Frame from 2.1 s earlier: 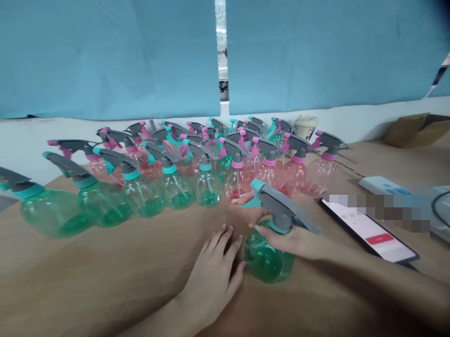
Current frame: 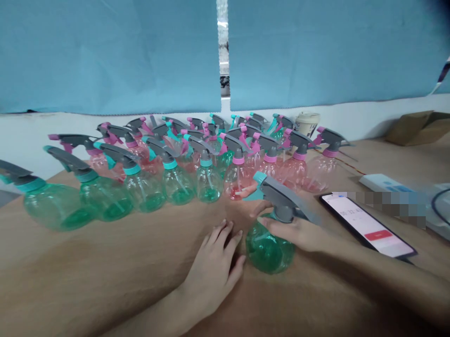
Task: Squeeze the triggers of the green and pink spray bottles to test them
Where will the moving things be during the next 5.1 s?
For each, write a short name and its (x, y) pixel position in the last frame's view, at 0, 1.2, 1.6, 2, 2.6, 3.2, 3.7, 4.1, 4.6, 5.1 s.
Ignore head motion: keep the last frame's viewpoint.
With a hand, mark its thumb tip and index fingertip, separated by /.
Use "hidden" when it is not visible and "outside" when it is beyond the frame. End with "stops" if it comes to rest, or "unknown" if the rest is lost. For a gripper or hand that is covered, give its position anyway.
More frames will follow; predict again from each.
right hand: (263, 220)/(255, 219) (261, 219)/(244, 210) (261, 218)/(248, 214) (263, 219)/(246, 207) (269, 222)/(260, 211) (268, 221)/(251, 205) (263, 219)/(246, 193) (260, 216)/(251, 201) (261, 219)/(246, 192) (258, 217)/(245, 196)

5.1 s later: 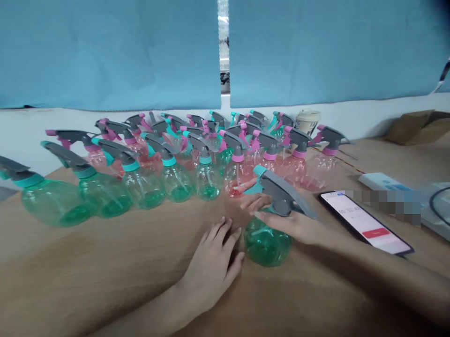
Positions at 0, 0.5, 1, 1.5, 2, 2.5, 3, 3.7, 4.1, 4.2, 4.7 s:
green spray bottle: (269, 230) (270, 230) (271, 230) (274, 231) (271, 230) (272, 229) (272, 229) (275, 233) (282, 243) (281, 244) (253, 248)
left hand: (240, 254)/(241, 232) (239, 253)/(240, 231) (240, 253)/(241, 232) (240, 253)/(242, 233) (240, 253)/(242, 233) (240, 253)/(242, 233) (241, 254)/(243, 234) (241, 253)/(243, 234) (242, 254)/(243, 235) (242, 254)/(243, 235) (241, 282)/(239, 233)
right hand: (256, 214)/(243, 193) (254, 214)/(256, 214) (263, 216)/(259, 210) (266, 217)/(262, 209) (256, 214)/(257, 213) (256, 213)/(256, 211) (256, 212)/(256, 212) (260, 212)/(261, 214) (261, 216)/(265, 211) (261, 217)/(264, 212) (237, 222)/(238, 223)

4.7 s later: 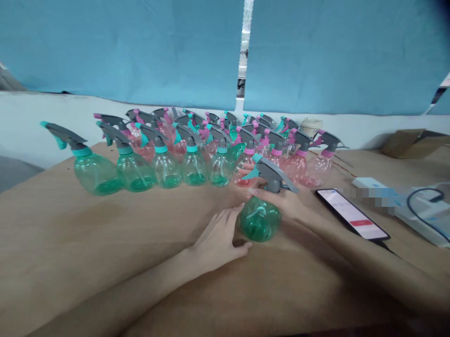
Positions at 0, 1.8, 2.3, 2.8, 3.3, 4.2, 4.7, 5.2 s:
green spray bottle: (262, 210) (62, 182) (62, 178) (59, 171) stops
green spray bottle: (94, 169) (88, 184) (91, 182) (111, 234) (245, 234) (265, 206) stops
left hand: (247, 245)/(248, 208) (68, 192)/(38, 182) (67, 187)/(33, 179) unknown
right hand: (251, 192)/(251, 195) (65, 184)/(89, 168) (54, 184)/(92, 167) (74, 254)/(114, 209) (242, 244)/(232, 195) (259, 194)/(244, 177) (258, 195)/(247, 190) (262, 195)/(250, 182)

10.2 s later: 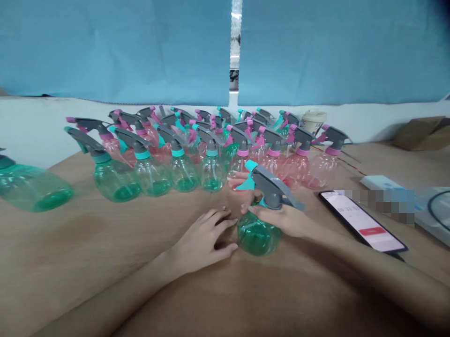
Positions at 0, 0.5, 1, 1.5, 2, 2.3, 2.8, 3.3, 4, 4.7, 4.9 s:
green spray bottle: (262, 225) (261, 225) (261, 224) (261, 224) (261, 227) (262, 230) (268, 243) stops
right hand: (249, 211)/(249, 214) (248, 210)/(248, 212) (247, 208)/(245, 206) (246, 209)/(247, 211) (249, 208)/(245, 212) (255, 212)/(244, 209) (256, 221)/(252, 219) (251, 223)/(254, 225) stops

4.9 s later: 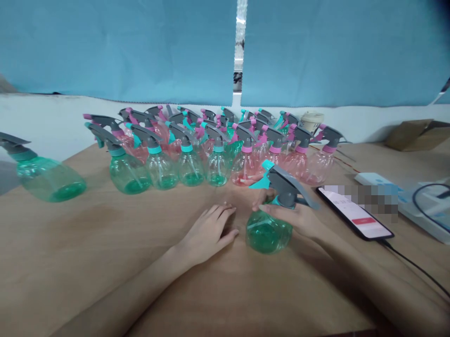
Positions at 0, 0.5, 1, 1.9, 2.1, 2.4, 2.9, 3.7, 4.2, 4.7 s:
left hand: (237, 231)/(238, 211) (236, 231)/(237, 211) (236, 231)/(237, 212) (236, 230)/(236, 211) (236, 231)/(236, 212) (237, 231)/(237, 213) (236, 231)/(237, 213) (237, 230)/(238, 213) (236, 230)/(237, 213) (241, 246)/(240, 208)
right hand: (260, 206)/(260, 209) (268, 211)/(264, 212) (267, 217)/(262, 215) (261, 212)/(258, 213) (261, 212)/(258, 213) (261, 211)/(258, 213) (259, 211)/(258, 212) (264, 210)/(261, 215) (264, 210)/(261, 212) (252, 207)/(253, 208)

